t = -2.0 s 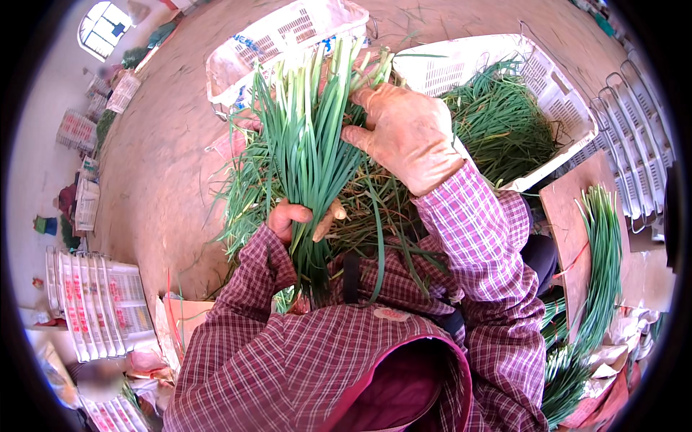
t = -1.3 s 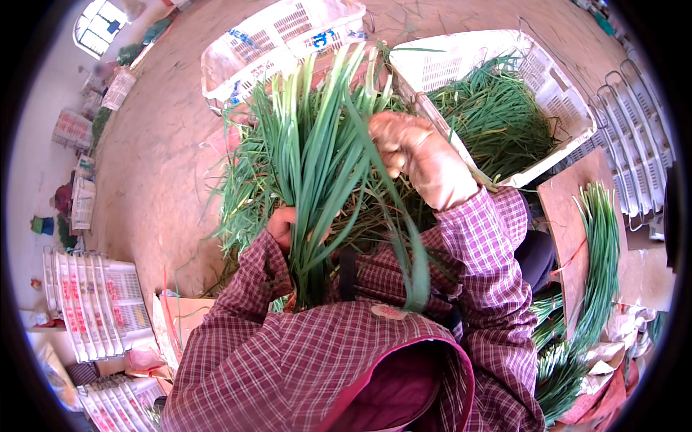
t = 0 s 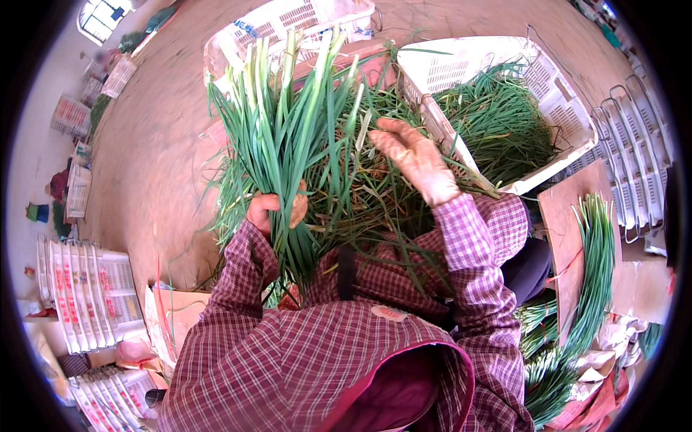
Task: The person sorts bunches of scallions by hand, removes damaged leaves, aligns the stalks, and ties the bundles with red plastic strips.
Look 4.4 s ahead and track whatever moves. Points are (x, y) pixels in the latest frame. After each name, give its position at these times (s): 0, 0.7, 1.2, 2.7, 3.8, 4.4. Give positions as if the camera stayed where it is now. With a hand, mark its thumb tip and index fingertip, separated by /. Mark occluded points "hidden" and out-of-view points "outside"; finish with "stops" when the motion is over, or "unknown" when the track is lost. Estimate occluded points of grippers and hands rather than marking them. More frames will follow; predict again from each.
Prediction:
large scallion bunch: (283, 151) (315, 163) (321, 171) (308, 180) (302, 175) (300, 179)
left hand: (286, 201)/(299, 186) (306, 227)/(316, 193) (305, 237)/(317, 194) (291, 236)/(298, 197) (295, 231)/(302, 191) (286, 236)/(295, 192)
right hand: (379, 139)/(380, 128) (409, 90)/(419, 60) (470, 59)/(469, 51) (519, 55)/(533, 40) (368, 127)/(376, 126) (368, 139)/(368, 113)

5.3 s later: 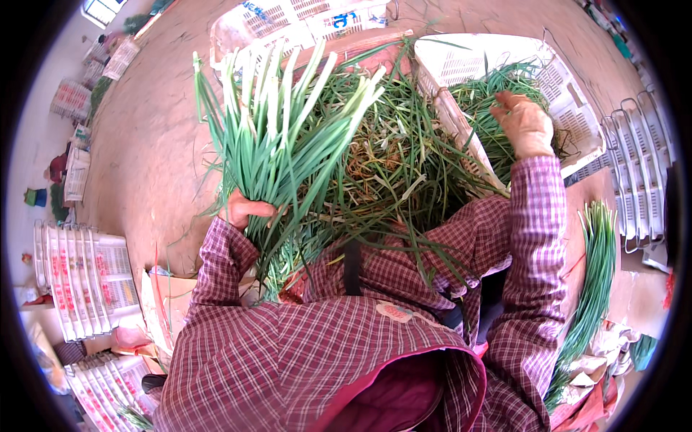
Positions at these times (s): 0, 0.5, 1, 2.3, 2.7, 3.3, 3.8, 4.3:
large scallion bunch: (279, 157) (329, 151) (338, 148) (365, 155) (338, 137) (392, 116) (485, 195) (455, 193)
left hand: (268, 216)/(280, 177) (329, 206)/(332, 156) (330, 203)/(334, 169) (332, 196)/(338, 174) (324, 197)/(329, 170) (397, 172)/(405, 154) (394, 273)/(423, 251) (391, 66)/(434, 58)
right hand: (495, 100)/(499, 92) (355, 106)/(373, 102) (463, 101)/(452, 97) (387, 97)/(402, 83) (538, 48)/(518, 44) (479, 117)/(439, 87) (531, 187)/(480, 135) (507, 173)/(435, 131)

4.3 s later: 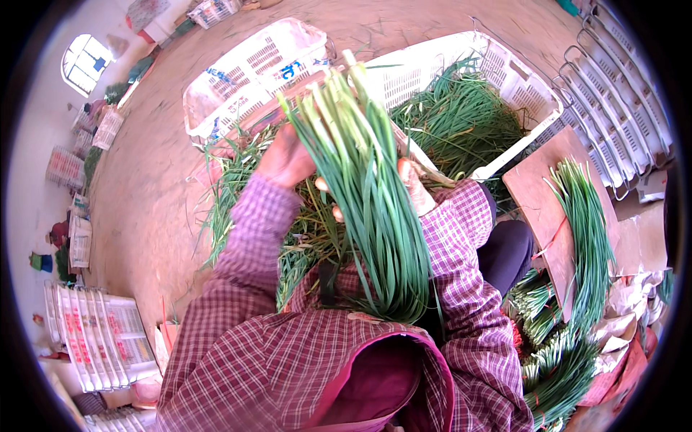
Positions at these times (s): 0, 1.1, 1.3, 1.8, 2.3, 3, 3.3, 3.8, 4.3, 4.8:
large scallion bunch: (373, 194) (378, 191) (376, 197) (366, 175) (240, 62) (418, 213) (414, 209) (386, 195) (389, 196) (409, 203)
left hand: (284, 114)/(335, 90) (336, 104)/(357, 92) (346, 103)/(368, 88) (341, 70)/(357, 63) outside (477, 292)/(481, 285) (469, 306)/(467, 301) (480, 304)/(501, 285) (484, 304)/(505, 288) (472, 298)/(491, 290)
right hand: (409, 162)/(345, 149) (386, 128)/(392, 121) (377, 128)/(380, 117) (348, 115)/(360, 89) (380, 181)/(388, 168) (484, 171)/(479, 164) (458, 190)/(458, 181) (387, 223)/(372, 208) (392, 217)/(388, 210) (408, 191)/(395, 182)

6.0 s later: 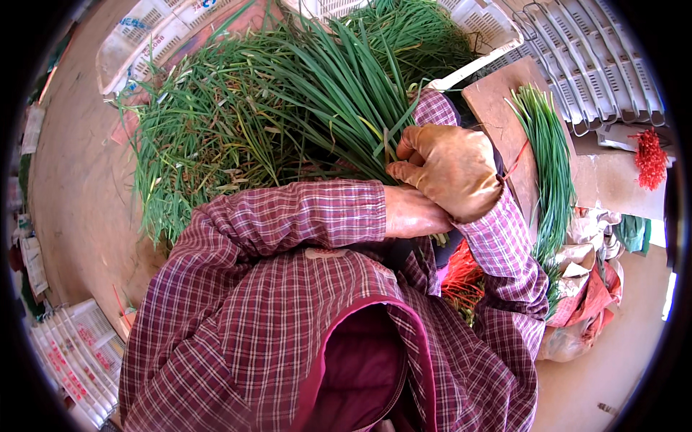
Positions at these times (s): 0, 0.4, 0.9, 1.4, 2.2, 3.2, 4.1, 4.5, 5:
large scallion bunch: (362, 119) (361, 117) (352, 114) (228, 1) outside (549, 161) (540, 148) (543, 157) (543, 157)
left hand: (435, 230)/(461, 226) (435, 227)/(459, 224) (417, 218)/(421, 211) unknown
right hand: (399, 170)/(407, 158) (406, 162)/(412, 156) (407, 126)/(396, 117) (404, 83)/(397, 76) unknown

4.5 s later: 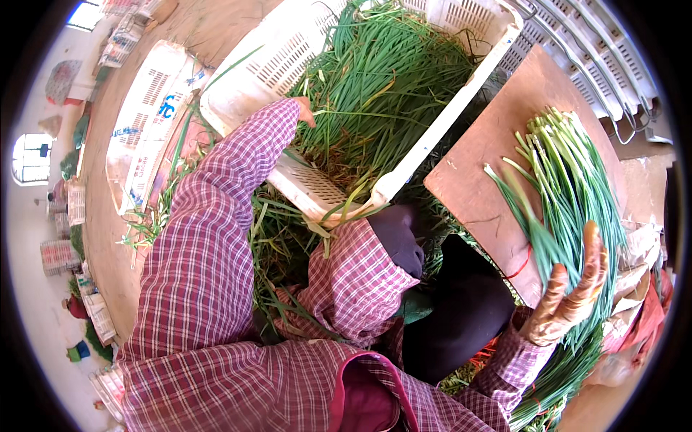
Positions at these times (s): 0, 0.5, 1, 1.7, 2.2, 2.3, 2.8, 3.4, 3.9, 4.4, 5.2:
small scallion bunch: hidden hidden hidden (345, 88) (340, 84) (339, 83) (336, 62) (217, 70) (169, 230) (133, 217) (163, 257)
left hand: (313, 127)/(302, 110) (306, 154)/(310, 143) (320, 150)/(311, 138) (314, 136)/(310, 134) (320, 140)/(303, 123) (320, 133)/(304, 121) (302, 103)/(299, 103) (188, 196)/(177, 167) (204, 273)/(181, 243) (151, 340)/(198, 340) (172, 262)/(181, 235)
right hand: (565, 263)/(601, 236) (481, 272)/(500, 241) (469, 262)/(482, 231) (474, 254)/(483, 232) (469, 250)/(477, 229) (468, 249)/(476, 229) (462, 239)/(467, 221) (231, 201)/(269, 116) (93, 52)/(85, 97) (66, 175)/(80, 169) (217, 331)/(194, 320)

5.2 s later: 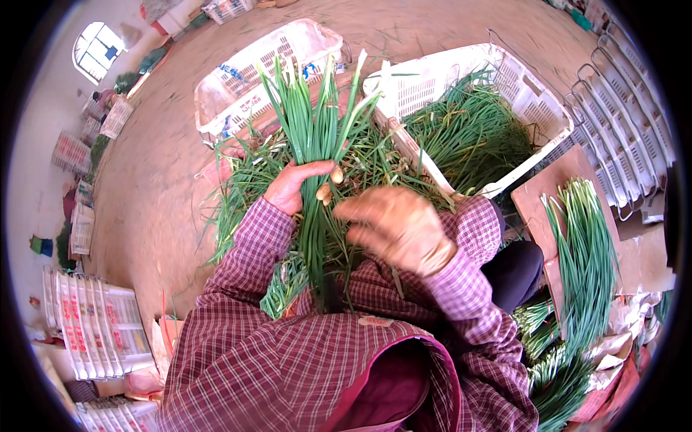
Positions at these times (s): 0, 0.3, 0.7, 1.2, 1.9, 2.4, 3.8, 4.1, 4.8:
small scallion bunch: (314, 157) (319, 172) (318, 175) (310, 182) (308, 186) (312, 189) (316, 193) (301, 200) (312, 192)
left hand: (330, 162)/(343, 150) (336, 184)/(342, 173) (328, 197)/(343, 177) (315, 206)/(333, 185) (311, 213)/(327, 190) (317, 213)/(332, 192) (327, 195)/(334, 184) (309, 202)/(316, 192) (325, 194)/(329, 182)
right hand: (356, 233)/(345, 210) (411, 138)/(420, 113) (371, 145)/(381, 118) (438, 104)/(430, 101) (401, 140)/(406, 135) (390, 190)/(391, 175) (381, 150)/(385, 139) (412, 138)/(416, 129) (359, 159)/(367, 150)

